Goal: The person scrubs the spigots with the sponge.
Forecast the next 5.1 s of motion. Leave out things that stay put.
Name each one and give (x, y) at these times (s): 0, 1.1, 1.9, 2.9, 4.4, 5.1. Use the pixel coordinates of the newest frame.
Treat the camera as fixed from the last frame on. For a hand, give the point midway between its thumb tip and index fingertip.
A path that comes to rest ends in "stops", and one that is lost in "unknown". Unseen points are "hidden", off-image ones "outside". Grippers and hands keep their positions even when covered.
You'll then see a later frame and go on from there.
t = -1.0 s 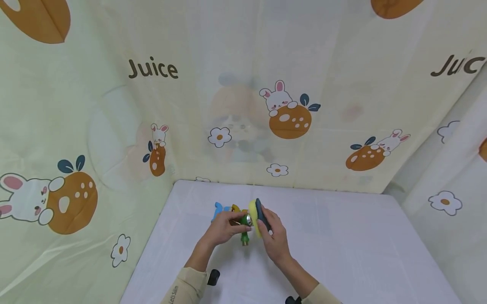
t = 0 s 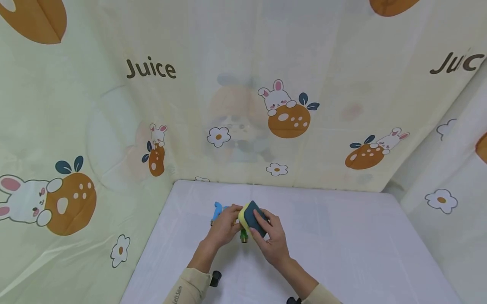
yellow and dark green sponge: (253, 218) (257, 214) (259, 210) (269, 214) (261, 222) (262, 222)
green spigot: (244, 233) (248, 233) (251, 233) (247, 227) (230, 248) (231, 249)
left hand: (255, 216) (264, 223) (266, 224) (262, 217) (244, 241) (244, 240)
right hand: (261, 218) (267, 210) (270, 208) (276, 209) (269, 216) (270, 217)

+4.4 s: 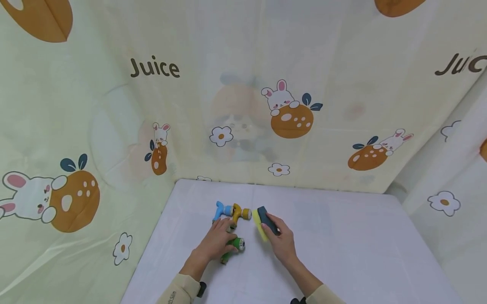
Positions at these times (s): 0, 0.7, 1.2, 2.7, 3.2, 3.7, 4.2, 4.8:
yellow spigot: (240, 213) (240, 213) (240, 213) (246, 212) (248, 211) (251, 210) (252, 213) (251, 216)
left hand: (246, 240) (246, 240) (248, 225) (262, 219) (262, 217) (263, 207) (264, 210) (263, 213)

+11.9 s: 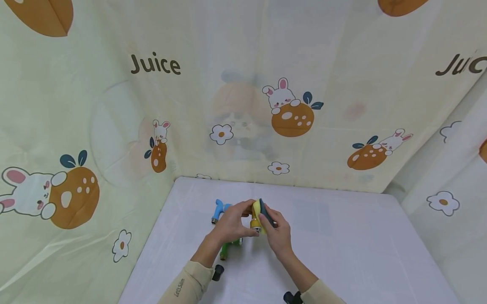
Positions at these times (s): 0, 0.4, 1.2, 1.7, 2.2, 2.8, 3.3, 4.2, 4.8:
yellow spigot: (255, 220) (257, 218) (252, 211) (251, 209) (256, 212) (257, 211) (252, 206) (243, 211) (244, 217)
left hand: (268, 216) (269, 217) (263, 208) (262, 207) (266, 208) (267, 209) (260, 202) (260, 207) (262, 215)
right hand: (268, 207) (271, 208) (278, 209) (272, 209) (273, 205) (274, 204) (279, 203) (270, 208) (267, 210)

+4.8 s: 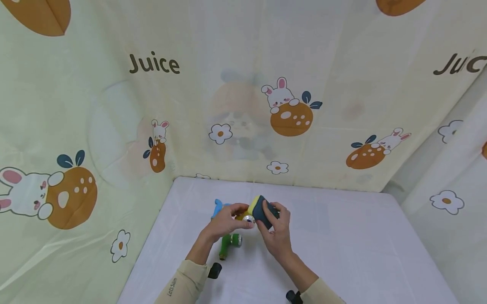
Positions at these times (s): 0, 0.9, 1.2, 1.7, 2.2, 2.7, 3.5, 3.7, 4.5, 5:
yellow spigot: (243, 216) (247, 222) (247, 222) (247, 222) (247, 221) (252, 216) (251, 208) (251, 208) (256, 215) (257, 216)
left hand: (261, 214) (263, 220) (262, 220) (261, 221) (261, 220) (263, 212) (263, 205) (264, 207) (267, 210) (268, 213)
right hand: (266, 210) (267, 210) (267, 209) (268, 209) (270, 205) (273, 203) (271, 204) (269, 206) (270, 201) (269, 201)

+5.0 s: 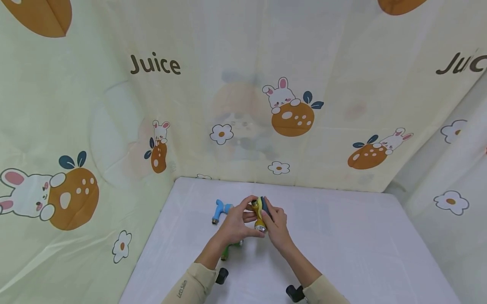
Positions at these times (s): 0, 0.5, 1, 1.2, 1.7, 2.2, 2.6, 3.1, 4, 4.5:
yellow and dark green sponge: (263, 208) (264, 205) (265, 205) (265, 205) (278, 209) (270, 208) (269, 208) (261, 213) (269, 203) (270, 209)
yellow spigot: (258, 216) (260, 217) (261, 217) (262, 216) (253, 207) (253, 206) (253, 213) (246, 208) (259, 223) (254, 213)
left hand: (269, 213) (271, 215) (271, 213) (270, 214) (259, 205) (262, 204) (267, 214) (264, 211) (272, 225) (267, 211)
right hand: (270, 202) (272, 201) (275, 201) (276, 202) (286, 201) (279, 205) (277, 204) (269, 209) (277, 198) (278, 204)

